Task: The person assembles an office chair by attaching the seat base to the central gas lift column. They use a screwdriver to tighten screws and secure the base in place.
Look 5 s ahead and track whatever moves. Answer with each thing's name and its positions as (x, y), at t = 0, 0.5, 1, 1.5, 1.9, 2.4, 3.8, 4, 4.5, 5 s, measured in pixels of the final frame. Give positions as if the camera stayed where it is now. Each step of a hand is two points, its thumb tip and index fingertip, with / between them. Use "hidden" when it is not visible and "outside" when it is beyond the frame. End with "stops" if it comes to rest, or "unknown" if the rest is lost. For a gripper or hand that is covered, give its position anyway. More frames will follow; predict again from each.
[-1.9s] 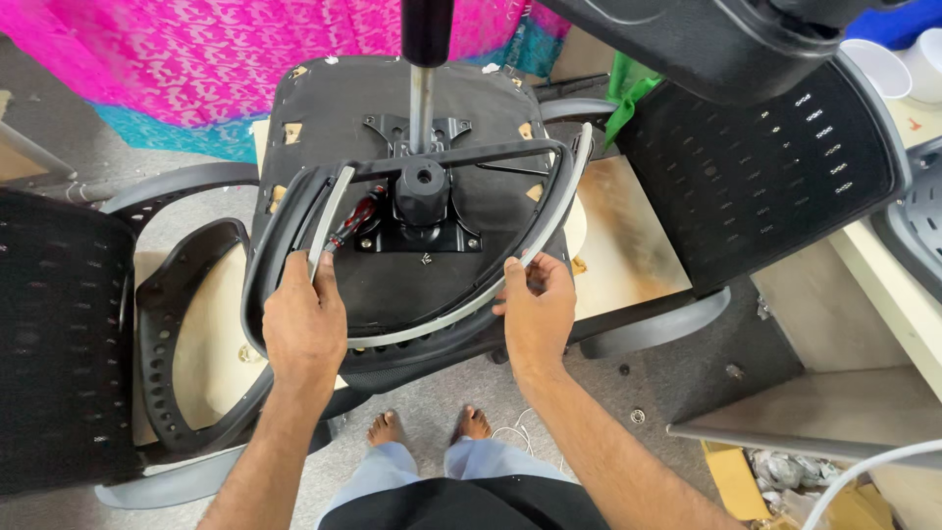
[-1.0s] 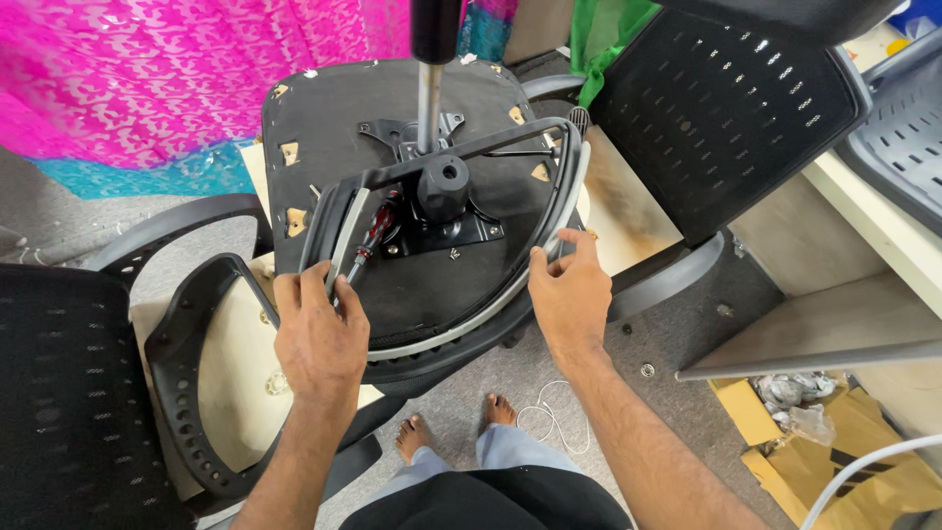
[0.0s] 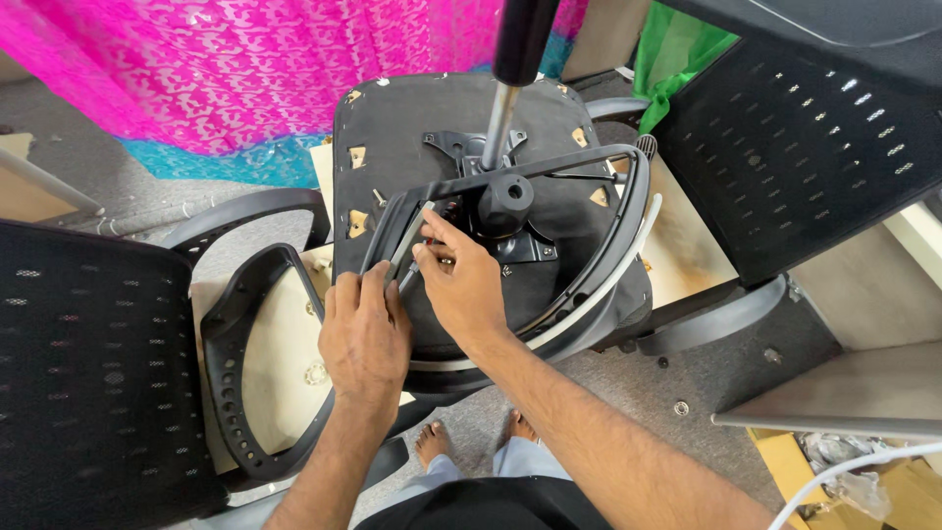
black plastic loop armrest: (537, 342) (542, 342) (538, 339) (563, 324) (567, 321) (569, 325) (548, 332) stops
curved silver trim strip: (537, 339) (535, 331) (531, 330) (556, 316) (559, 314) (560, 316) (535, 320) (537, 321) stops
left hand: (393, 285)/(385, 266) (398, 289)/(389, 262) (400, 290)/(392, 264) (402, 293)/(394, 269) (394, 296)/(342, 263) (394, 293)/(391, 290) (392, 310)/(385, 276) (395, 311)/(389, 278) (397, 316)/(386, 277) (400, 318)/(389, 283)
right hand: (416, 248)/(427, 209) (418, 251)/(422, 209) (419, 242)/(424, 209) (424, 210)/(418, 213) (426, 210)/(421, 214) (423, 214)/(416, 217) (413, 353)/(406, 341) (409, 355)/(407, 339) (407, 356)/(414, 348) (404, 358)/(412, 347)

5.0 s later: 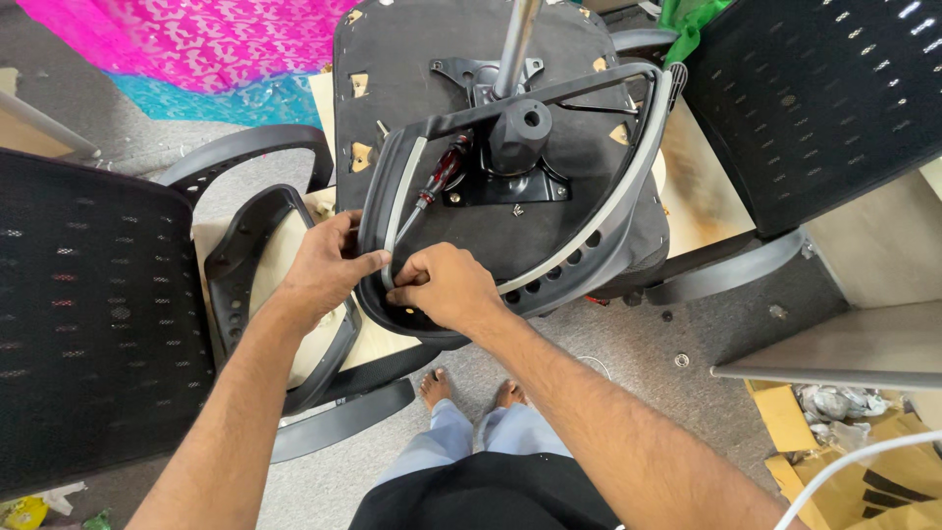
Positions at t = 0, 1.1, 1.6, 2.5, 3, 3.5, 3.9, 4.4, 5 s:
black plastic loop armrest: (548, 281) (536, 282) (541, 282) (564, 266) (562, 264) (560, 262) (541, 286) (546, 290) (550, 279)
curved silver trim strip: (539, 269) (528, 273) (533, 268) (551, 248) (551, 246) (549, 247) (490, 283) (504, 275) (528, 268)
left hand: (389, 259)/(380, 224) (390, 201)/(383, 214) (395, 172)/(370, 207) (405, 297)/(352, 210) (414, 311)/(418, 263) (414, 306)/(411, 306) (417, 301)/(413, 300) (488, 288)/(487, 283) (497, 296)/(494, 287)
right hand: (390, 300)/(400, 289) (375, 288)/(385, 279) (405, 306)/(411, 299) (460, 303)/(459, 302) (456, 305)/(455, 300) (456, 307)/(454, 301) (508, 284)/(507, 277) (512, 280)/(514, 271) (556, 254)/(552, 257)

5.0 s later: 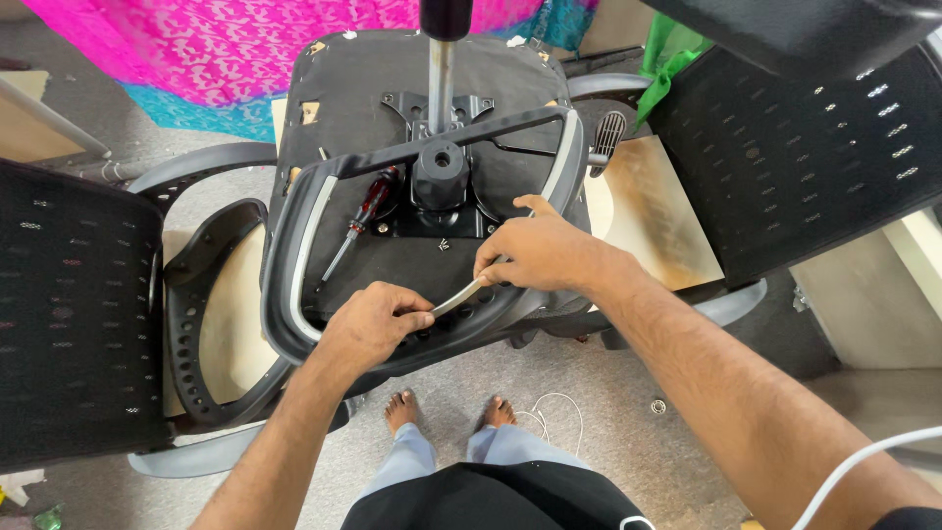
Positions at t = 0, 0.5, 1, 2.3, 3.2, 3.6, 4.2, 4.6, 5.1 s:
black plastic loop armrest: (483, 306) (489, 303) (495, 290) (486, 289) (485, 291) stops
curved silver trim strip: (462, 294) (472, 285) (502, 252) (468, 278) (469, 281) (469, 281) (472, 271) (468, 283) (473, 280)
left hand: (430, 322)/(431, 312) (469, 293)/(462, 299) (497, 258)/(503, 247) (518, 234)/(528, 223) (516, 238)/(521, 227) (523, 224)/(533, 219) (519, 220)/(526, 212) (522, 220)/(533, 216) (521, 226)/(528, 224)
right hand: (486, 282)/(486, 285) (478, 286)/(480, 284) (502, 240)/(608, 148) (524, 222)/(538, 223) (538, 197)/(551, 208) (531, 198)/(538, 214) (536, 202)/(550, 206) (530, 200)/(539, 209) (525, 207)/(566, 214)

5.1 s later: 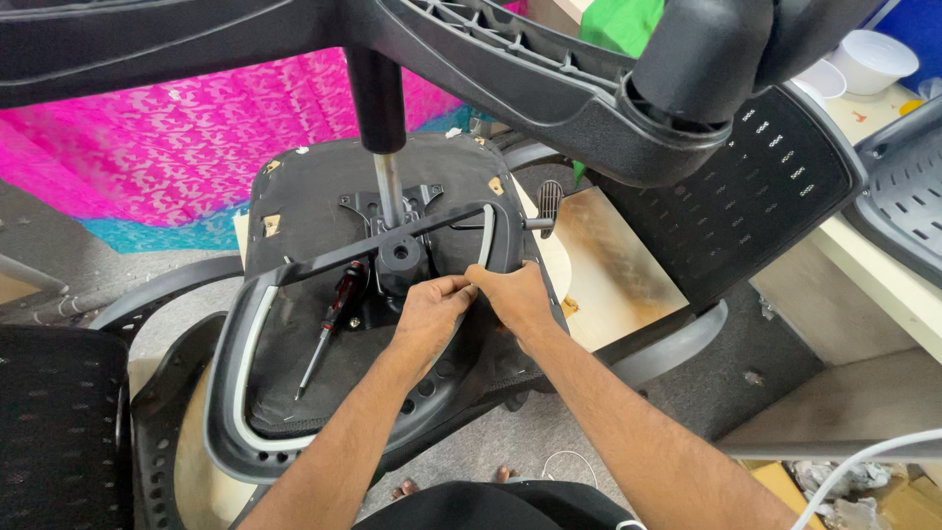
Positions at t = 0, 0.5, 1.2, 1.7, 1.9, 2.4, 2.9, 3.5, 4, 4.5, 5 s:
curved silver trim strip: (437, 350) (457, 305) (459, 296) (463, 287) (445, 325) (428, 353) (428, 353) (445, 325) (428, 346) (427, 346) (447, 317)
left hand: (472, 292)/(479, 286) (473, 283)/(463, 277) (473, 280)/(468, 269) (471, 279)/(462, 261) (473, 275)/(472, 262) (466, 274)/(472, 279) (466, 274)/(469, 280) (474, 269)/(465, 247) (473, 266)/(466, 247) (475, 264)/(461, 247) (468, 264)/(468, 264)
right hand: (471, 274)/(514, 270) (494, 260)/(495, 263) (489, 265)/(493, 265) (490, 263)/(494, 265) (492, 264)/(495, 266) (491, 266)/(493, 265) (490, 265)/(492, 268) (485, 265)/(487, 268) (485, 264)/(494, 265) stops

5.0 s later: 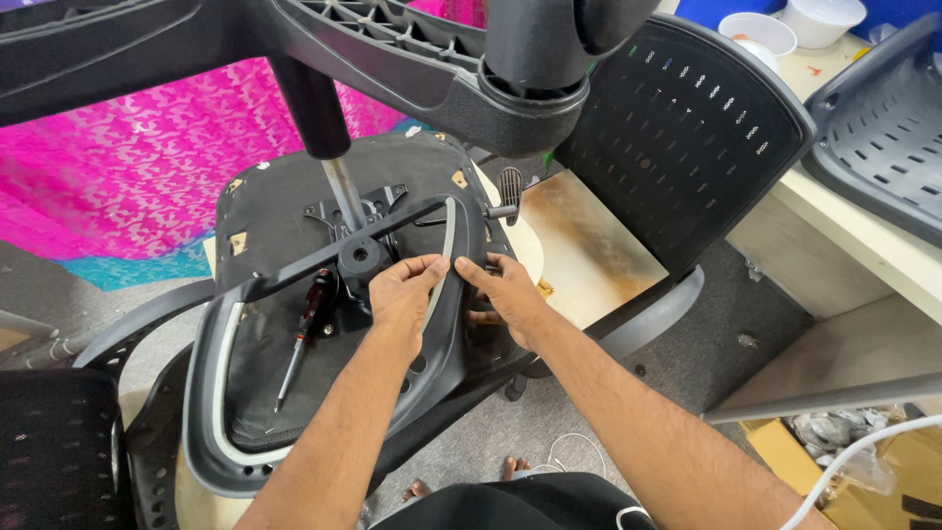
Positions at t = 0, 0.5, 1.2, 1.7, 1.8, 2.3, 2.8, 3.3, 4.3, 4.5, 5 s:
black plastic loop armrest: (427, 358) (427, 359) (430, 359) (436, 357) (435, 358) (442, 359) (432, 378) (436, 380) (407, 402) stops
curved silver trim strip: (425, 318) (428, 318) (431, 320) (437, 316) (437, 313) (446, 289) (445, 306) (442, 308) (396, 392) stops
left hand: (442, 264)/(442, 264) (444, 266)/(441, 268) (448, 266)/(451, 279) (454, 267)/(459, 279) (453, 266)/(458, 279) (448, 267)/(455, 277) (446, 290)/(450, 284) (443, 284)/(446, 283) (241, 333)/(247, 361) (249, 342)/(253, 350) (246, 315)/(242, 328)
right hand: (460, 262)/(470, 261) (459, 263)/(471, 263) (460, 255)/(484, 257) (460, 222)/(486, 210) (457, 219)/(484, 209) (452, 208)/(484, 206) (456, 204)/(486, 205) (460, 209)/(486, 213) (443, 240)/(478, 235) (444, 239)/(479, 233) (476, 222)/(494, 224)

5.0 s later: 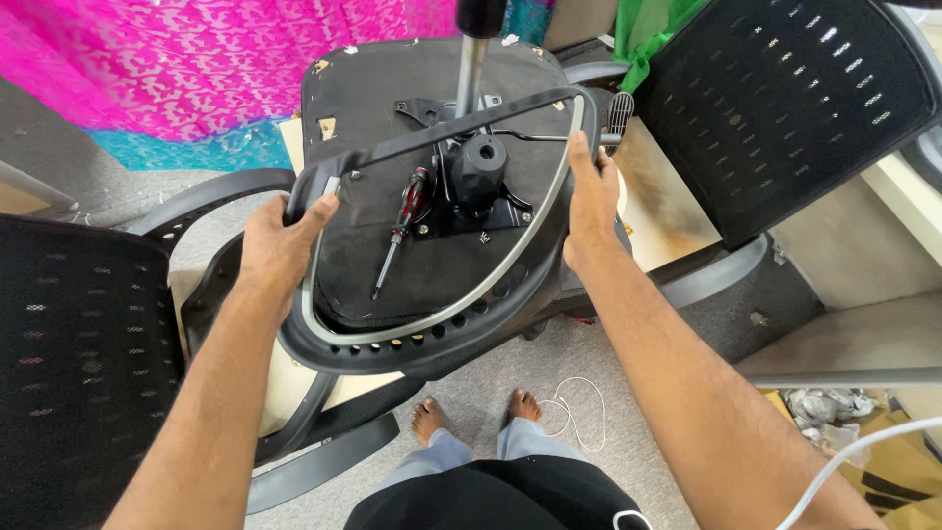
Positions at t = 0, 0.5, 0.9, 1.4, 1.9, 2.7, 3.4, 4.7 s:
black plastic loop armrest: (474, 315) (490, 259) (486, 198) (469, 231) (484, 255) (500, 188) (498, 143) (532, 177)
curved silver trim strip: (465, 302) (490, 242) (502, 234) (478, 260) hidden hidden hidden hidden
left hand: (333, 200)/(320, 216) (330, 125)/(283, 110) (322, 203)/(267, 166) (322, 313)/(281, 296) (305, 399)/(308, 406) (349, 357)/(376, 334) (346, 277)/(358, 225) (455, 304)/(425, 284)
right hand: (580, 140)/(583, 150) (722, 145)/(661, 121) (688, 132)/(648, 117) (658, 195)/(594, 190) (705, 240)/(610, 196) (739, 244)/(665, 170) (700, 222)/(658, 149) (671, 312)/(597, 264)

